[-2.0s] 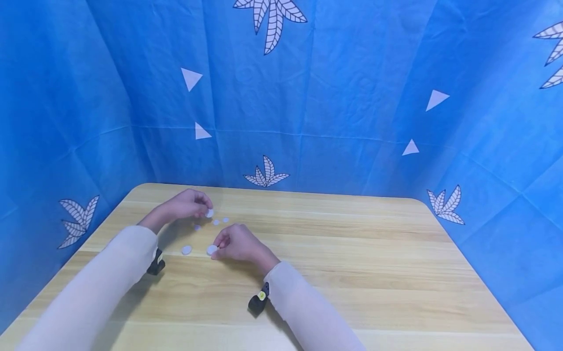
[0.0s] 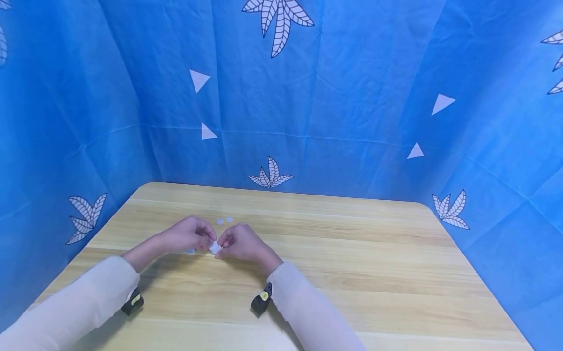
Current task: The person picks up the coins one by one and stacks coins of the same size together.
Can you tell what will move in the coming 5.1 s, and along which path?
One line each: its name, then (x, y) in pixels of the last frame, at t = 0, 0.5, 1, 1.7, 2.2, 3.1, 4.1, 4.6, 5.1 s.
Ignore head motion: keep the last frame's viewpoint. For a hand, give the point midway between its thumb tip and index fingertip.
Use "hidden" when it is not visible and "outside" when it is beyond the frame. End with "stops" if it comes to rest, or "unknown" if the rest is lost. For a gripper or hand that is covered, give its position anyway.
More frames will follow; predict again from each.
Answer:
left hand: (206, 243) (208, 245) (207, 240) (207, 251) (208, 252) (203, 235) (197, 225) (196, 227) (185, 232)

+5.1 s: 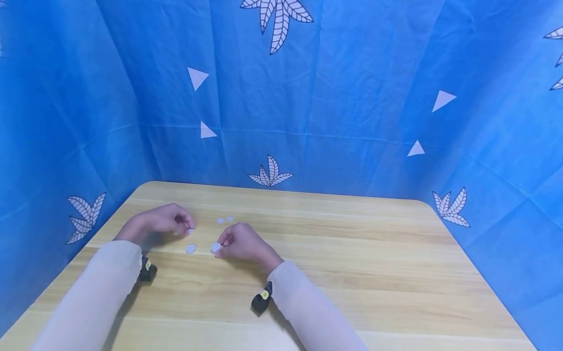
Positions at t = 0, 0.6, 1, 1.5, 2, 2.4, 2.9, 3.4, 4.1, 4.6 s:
small silver coin: (191, 231) (178, 242) (173, 247) stops
small silver coin: (230, 219) (230, 219) (230, 219) (230, 219) (230, 219) (230, 219) (231, 218) (229, 218) (230, 218) (207, 222)
left hand: (185, 231) (172, 242) (168, 248) stops
right hand: (212, 252) (212, 252) (212, 252) (212, 251) (217, 245) (226, 226) (225, 216) (224, 218) (225, 217) (203, 222)

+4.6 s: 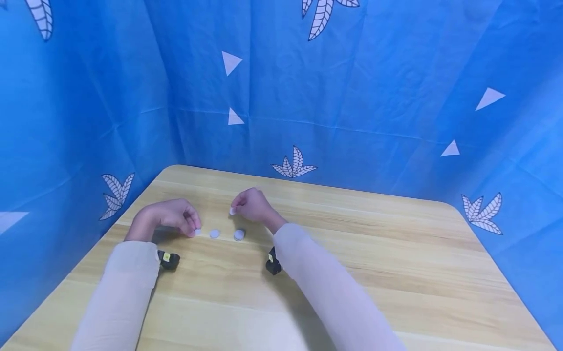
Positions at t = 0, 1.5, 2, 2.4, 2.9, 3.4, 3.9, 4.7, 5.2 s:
small silver coin: (232, 211) (199, 230) stops
right hand: (229, 210) (198, 227) (196, 229) (196, 230) (205, 219) (230, 203) (236, 207) stops

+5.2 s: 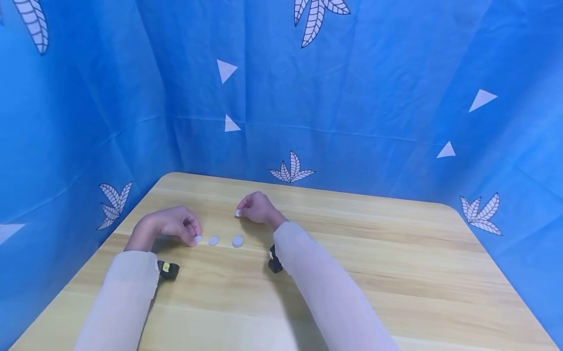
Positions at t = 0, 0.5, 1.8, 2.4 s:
small silver coin: (238, 213) (224, 220) (198, 237) (197, 237)
right hand: (234, 213) (222, 218) (195, 235) (196, 234)

